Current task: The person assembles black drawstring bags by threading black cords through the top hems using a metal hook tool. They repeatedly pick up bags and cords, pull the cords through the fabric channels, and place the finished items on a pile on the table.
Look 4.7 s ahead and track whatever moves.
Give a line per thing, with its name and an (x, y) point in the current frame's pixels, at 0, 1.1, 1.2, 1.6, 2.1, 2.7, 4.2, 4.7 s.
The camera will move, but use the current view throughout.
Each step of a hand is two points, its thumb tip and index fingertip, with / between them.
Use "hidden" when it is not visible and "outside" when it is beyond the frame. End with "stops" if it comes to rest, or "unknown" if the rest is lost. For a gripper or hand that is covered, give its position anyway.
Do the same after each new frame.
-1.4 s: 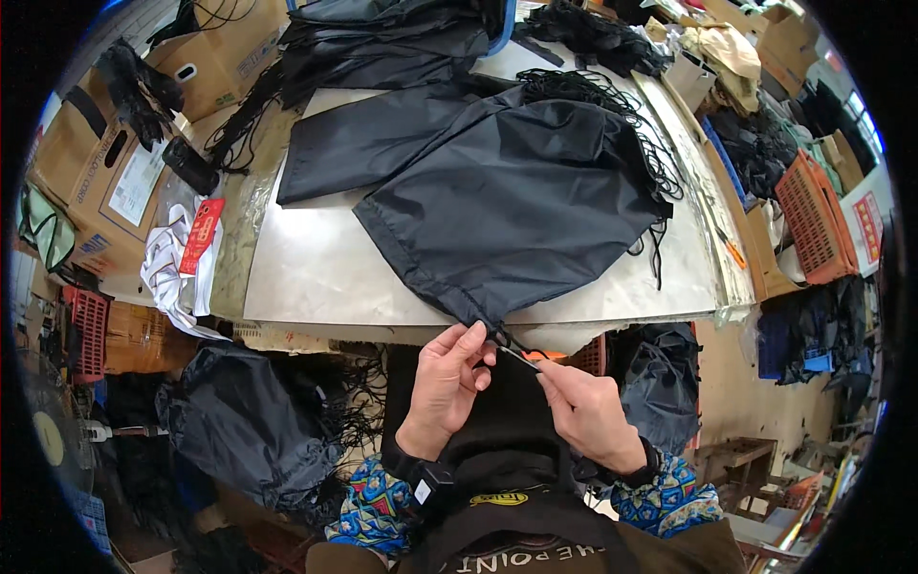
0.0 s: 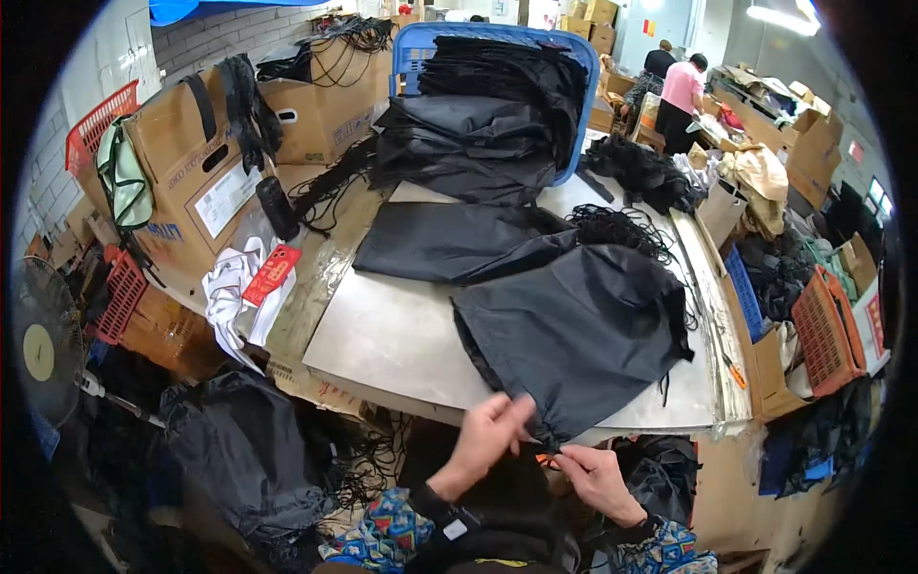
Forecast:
black drawstring bag: (574, 333) (585, 393) (557, 405) (554, 389) (359, 288) (347, 269) stops
metal hook threading tool: (516, 409) (782, 287) (795, 317) (760, 312) (715, 339) (570, 391) (554, 478) (567, 523)
black cord: (549, 449) (751, 338) (735, 349) (758, 422) (331, 385) (346, 379) stops
black cord: hidden hidden hidden hidden hidden (568, 353) (582, 401) (505, 469)
left hand: (532, 404)/(530, 426) (465, 398)/(453, 403) (445, 392)/(430, 386) (458, 298)/(453, 296) (298, 345)/(278, 339) (512, 394)/(511, 406) (509, 447)/(516, 441) (497, 406)/(496, 406)
right hand: (563, 456)/(560, 453) (832, 265)/(820, 251) (875, 298)/(869, 279) (815, 343)/(820, 315) (722, 361)/(719, 351) (556, 396)/(562, 395) (534, 470)/(520, 472) (540, 526)/(539, 515)

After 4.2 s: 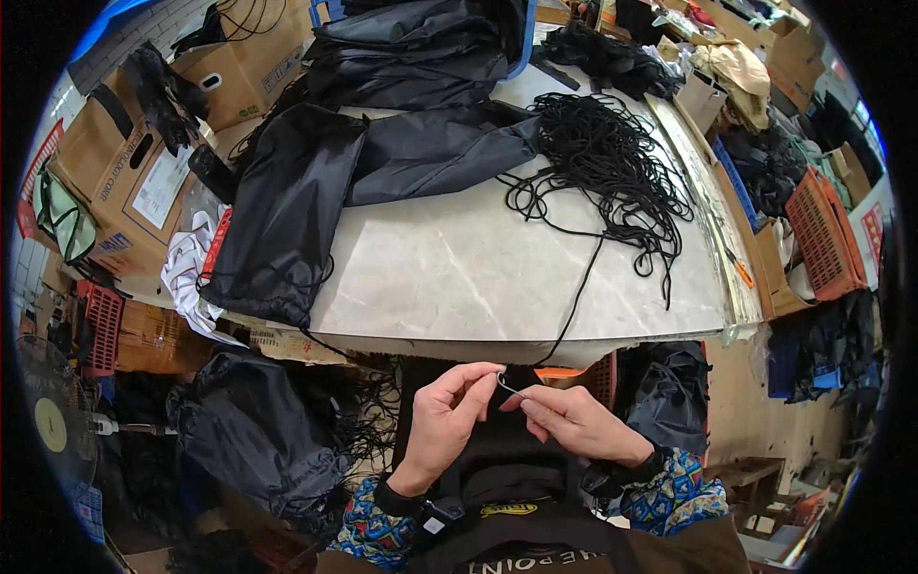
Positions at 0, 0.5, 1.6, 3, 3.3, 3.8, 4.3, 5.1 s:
black drawstring bag: (430, 154) (430, 154) (520, 240) (476, 227) (474, 227) (469, 228) (470, 219) (469, 208)
metal hook threading tool: (552, 412) (572, 471) (604, 365) (553, 367) (537, 362) (543, 363) (583, 389) (515, 350)
black cord: (571, 316) (493, 410) (610, 322) (600, 312) (600, 305) (602, 306) (607, 306) (615, 299)
left hand: (493, 382)/(501, 372) (474, 334)/(473, 333) (439, 292)/(436, 290) (457, 335)/(466, 346) (487, 346)/(478, 345) (488, 348)/(487, 340) (481, 332)/(488, 337) (448, 306)/(451, 331)
right hand: (527, 406)/(513, 407) (541, 475)/(537, 465) (540, 339)/(532, 310) (503, 349)/(503, 330) (500, 347)/(501, 337) (515, 349)/(513, 341) (521, 364)/(532, 367) (544, 378)/(540, 357)

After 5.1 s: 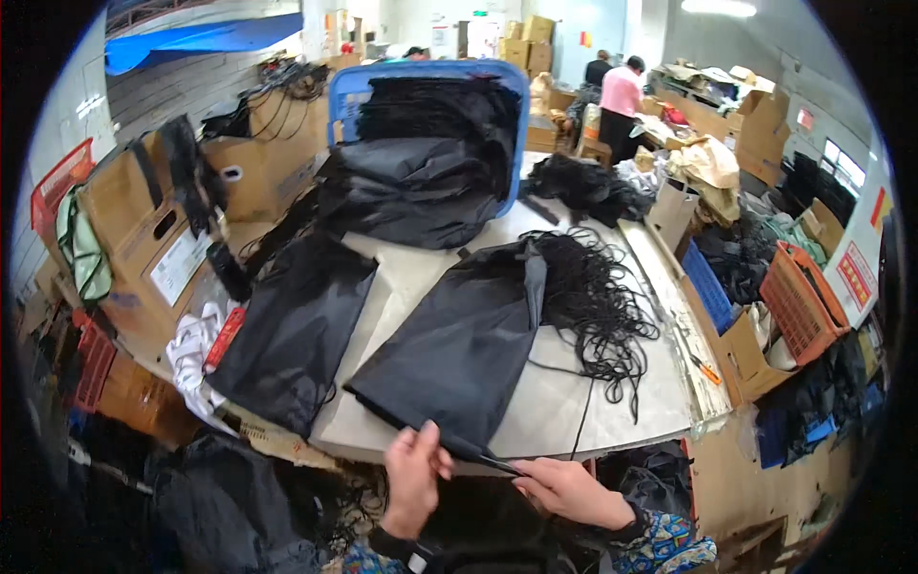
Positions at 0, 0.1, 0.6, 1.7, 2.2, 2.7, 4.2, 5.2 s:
black drawstring bag: (459, 344) (438, 350) (478, 334) (456, 344) (448, 356) (446, 362) (437, 367) (492, 353)
metal hook threading tool: (495, 464) (470, 463) (442, 389) (653, 463) (533, 471) (551, 472) (498, 486) (452, 395)
black cord: (582, 419) (511, 478) (563, 431) (561, 441) (515, 442) (515, 456) (489, 483) (538, 470)
left hand: (439, 427)/(440, 447) (386, 400)/(397, 426) (483, 423)/(485, 425) (428, 447)/(429, 424) (485, 455)/(483, 459) (465, 455)/(474, 459) (437, 442)/(444, 461) (527, 465)/(515, 474)
right hand: (521, 486)/(517, 469) (551, 490)/(546, 476) (513, 465)/(509, 466) (640, 444)/(631, 444) (502, 456)/(503, 452) (525, 476)/(521, 466) (521, 513)/(517, 505) (540, 438)/(538, 425)

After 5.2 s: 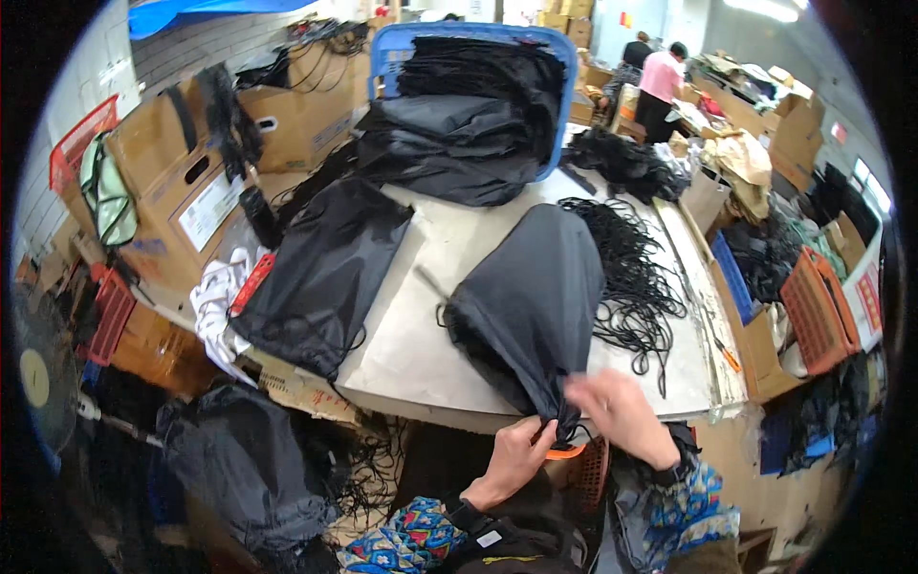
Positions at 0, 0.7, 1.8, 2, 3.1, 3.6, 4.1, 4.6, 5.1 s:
black drawstring bag: (531, 309) (587, 301) (479, 297) stops
metal hook threading tool: (488, 349) (853, 341) (631, 431) (741, 367) (661, 434) (628, 459) (580, 472) (574, 473) (558, 494)
black cord: (571, 428) (726, 366) (438, 433) (418, 403) (372, 365) stops
black cord: hidden hidden hidden hidden (642, 383) (565, 430) (504, 405) (495, 414) (492, 431)
left hand: (555, 426)/(542, 434) (524, 390)/(537, 393) (494, 389)/(532, 412) (334, 381)/(350, 385) (516, 410)/(528, 394) (511, 488)/(528, 488) (518, 449)/(523, 446) (521, 462)/(527, 449) (478, 432)/(484, 426)

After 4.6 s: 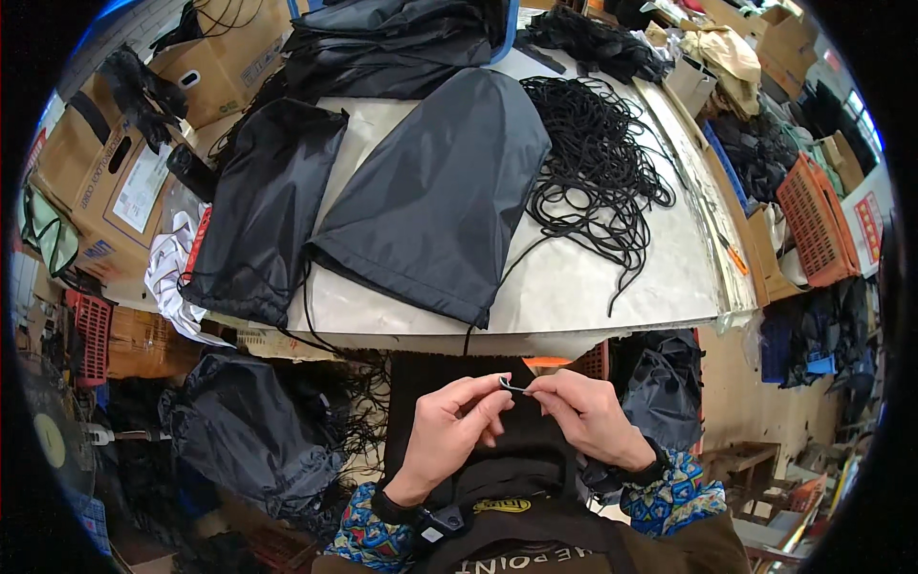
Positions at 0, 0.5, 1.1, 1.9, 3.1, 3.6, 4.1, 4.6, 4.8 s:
black drawstring bag: (435, 201) (435, 201) (438, 198) (440, 217) (430, 190) (527, 189) (617, 221) (584, 239) (584, 239)
metal hook threading tool: (567, 406) (550, 434) (557, 472) (551, 364) (520, 341) (460, 222) (810, 263) (690, 370) (622, 334)
black cord: (470, 333) (469, 356) (581, 327) (584, 309) (603, 309) (571, 328) (573, 307) (449, 340) (589, 345)
left hand: (501, 397)/(508, 379) (443, 366)/(451, 358) (475, 320)/(477, 331) (458, 317)/(458, 336) (390, 276)/(402, 312) (556, 307)/(557, 309) (517, 309)/(513, 311) (430, 402)/(459, 398) (573, 331)/(569, 296)
right hand: (539, 400)/(535, 388) (533, 444)/(525, 434) (527, 469)/(519, 467) (514, 360)/(509, 345) (594, 369)/(587, 357) (563, 346)/(573, 352) (821, 266)/(802, 235) (680, 353)/(662, 363) (599, 300)/(581, 307)

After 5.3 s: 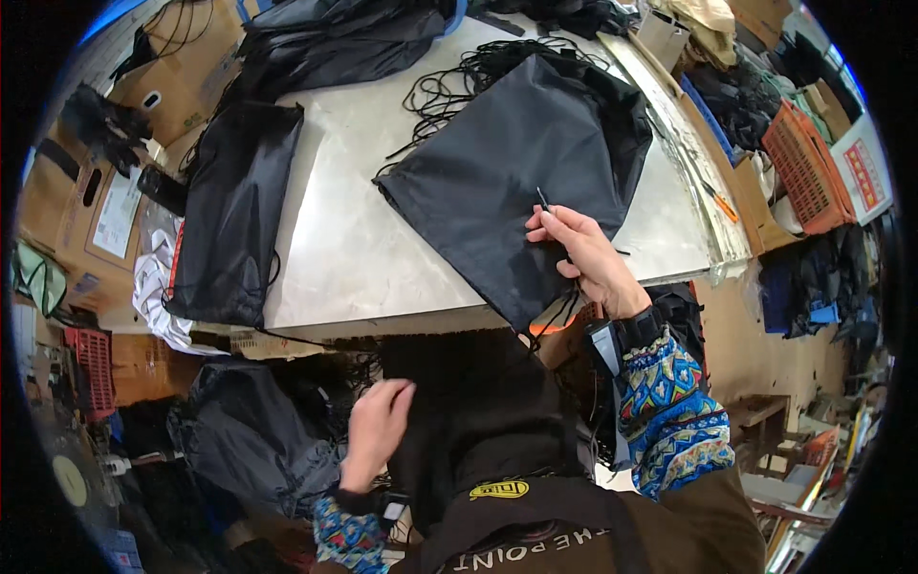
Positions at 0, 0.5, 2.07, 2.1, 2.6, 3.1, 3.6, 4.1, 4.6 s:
black drawstring bag: (516, 187) (519, 178) (528, 150) (510, 148) (448, 200) (527, 183) (517, 275) (484, 283) (228, 229)
metal hook threading tool: (574, 251) (581, 256) (468, 320) (466, 323) (441, 283) (469, 184) (680, 133) (852, 257) (728, 210)
black cord: (556, 316) (562, 320) (486, 325) (485, 327) (524, 354) (459, 171) (695, 158) (749, 190) (293, 323)
left hand: (415, 393)/(410, 387) (515, 319)/(517, 318) (427, 280)/(431, 307) (406, 272)/(412, 300) (451, 260)/(469, 290) (541, 316)/(528, 318) (393, 322)/(386, 314) (382, 220)/(376, 196) (185, 307)/(172, 315)
right hand: (543, 218)/(533, 227) (554, 227)/(539, 225) (507, 348)/(500, 331) (513, 349)/(507, 331) (546, 355)/(544, 362) (557, 344)/(556, 338) (811, 113)/(782, 96) (873, 256)/(881, 231) (741, 213)/(738, 204)

